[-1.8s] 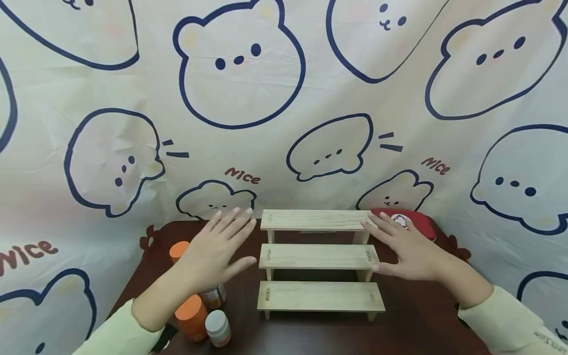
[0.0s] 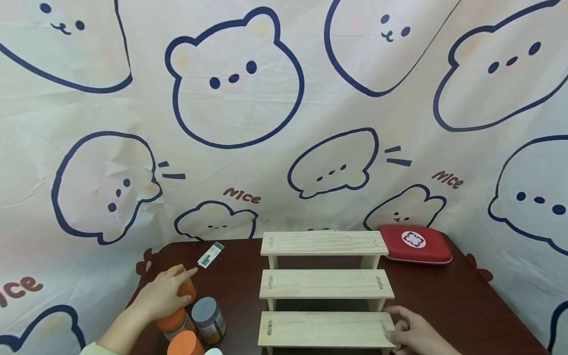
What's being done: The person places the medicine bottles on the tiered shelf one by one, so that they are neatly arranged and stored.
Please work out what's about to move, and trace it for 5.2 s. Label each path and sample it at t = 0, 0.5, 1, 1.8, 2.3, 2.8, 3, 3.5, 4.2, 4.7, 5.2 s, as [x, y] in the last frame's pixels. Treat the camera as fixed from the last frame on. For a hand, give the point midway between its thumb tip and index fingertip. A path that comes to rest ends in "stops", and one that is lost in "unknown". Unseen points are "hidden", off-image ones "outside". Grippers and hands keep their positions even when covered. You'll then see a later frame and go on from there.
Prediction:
orange bottle: [183, 284] [182, 286] [194, 249] [265, 232] [276, 235] [284, 235] [285, 234] [288, 235] [291, 240] stops
left hand: [188, 285] [177, 275] [186, 239] [255, 213] [274, 213] [280, 212] [283, 210] [284, 210] [253, 204] [240, 240] [233, 289]

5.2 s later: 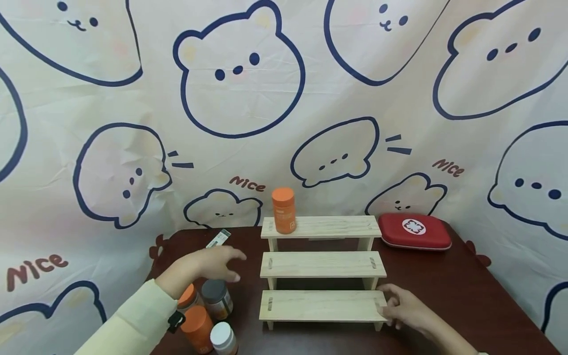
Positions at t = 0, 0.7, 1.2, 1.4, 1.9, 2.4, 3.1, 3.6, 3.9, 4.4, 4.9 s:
gray-capped bottle: [217, 299] [220, 300] [234, 285] [235, 281] [245, 266] [299, 240] [316, 213] [319, 211] stops
left hand: [239, 269] [213, 290] [233, 278] [234, 274] [243, 258] [295, 230] [322, 193] [323, 199] [323, 198] [323, 191] [271, 196]

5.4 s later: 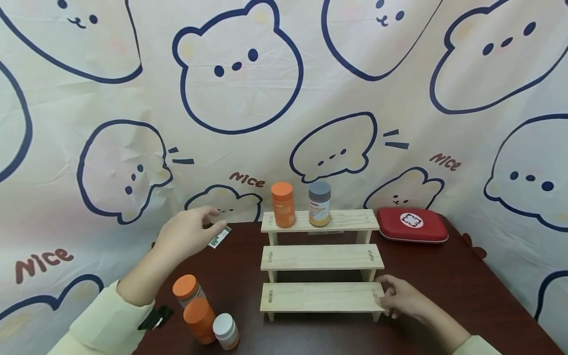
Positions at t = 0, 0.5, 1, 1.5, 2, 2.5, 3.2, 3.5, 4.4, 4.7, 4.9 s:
orange-capped bottle with white label: [189, 291] [189, 291] [186, 292] [198, 285] [207, 275] [207, 271] [242, 250] [294, 228] [354, 206] stops
left hand: [216, 220] [196, 257] [175, 292] [194, 279] [204, 267] [203, 264] [240, 239] [291, 217] [352, 196] [355, 194] [357, 192]

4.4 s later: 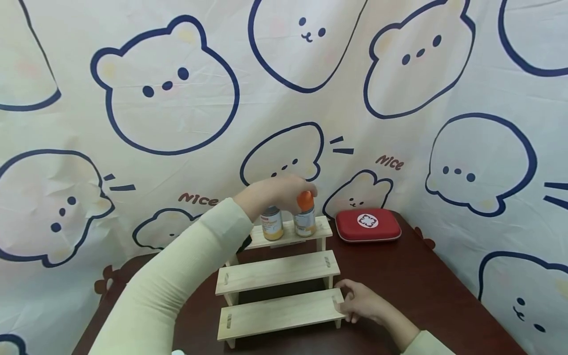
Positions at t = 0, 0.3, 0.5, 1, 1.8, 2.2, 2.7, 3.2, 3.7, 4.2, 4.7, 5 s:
orange bottle: outside outside outside outside outside outside outside outside outside outside outside [145, 328]
left hand: [301, 205] [304, 202] [306, 200] [308, 188] [232, 176] [197, 195] [165, 249] [151, 301] [141, 335] outside [140, 352] [141, 322]

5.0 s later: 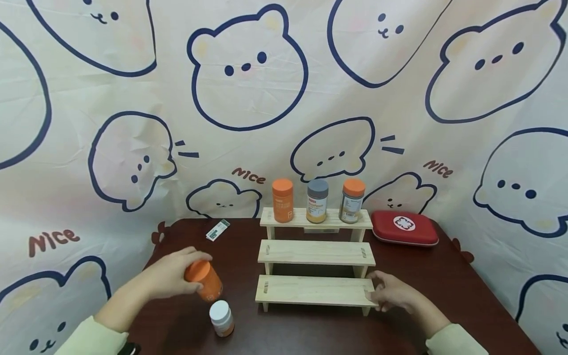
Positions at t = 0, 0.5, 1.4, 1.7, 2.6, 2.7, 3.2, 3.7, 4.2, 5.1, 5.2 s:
orange bottle: [205, 281] [229, 239] [279, 230] [286, 233] [293, 234] [293, 234] [291, 230] stops
left hand: [202, 275] [226, 232] [276, 217] [281, 222] [282, 226] [281, 224] [259, 224] [245, 245] [235, 288] [221, 319] [221, 317]

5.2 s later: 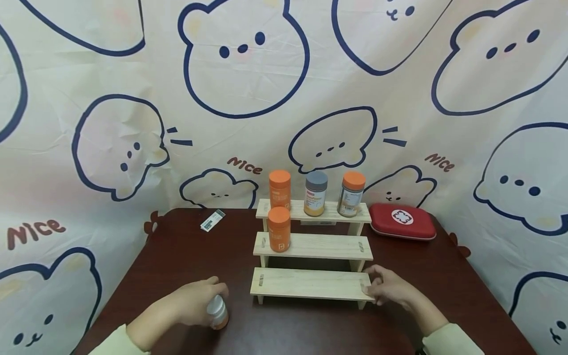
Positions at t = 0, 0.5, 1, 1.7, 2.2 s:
small white bottle: [217, 313] [228, 305] [246, 284] [296, 252] [315, 237]
left hand: [214, 312] [225, 300] [244, 280] [296, 248] [315, 235]

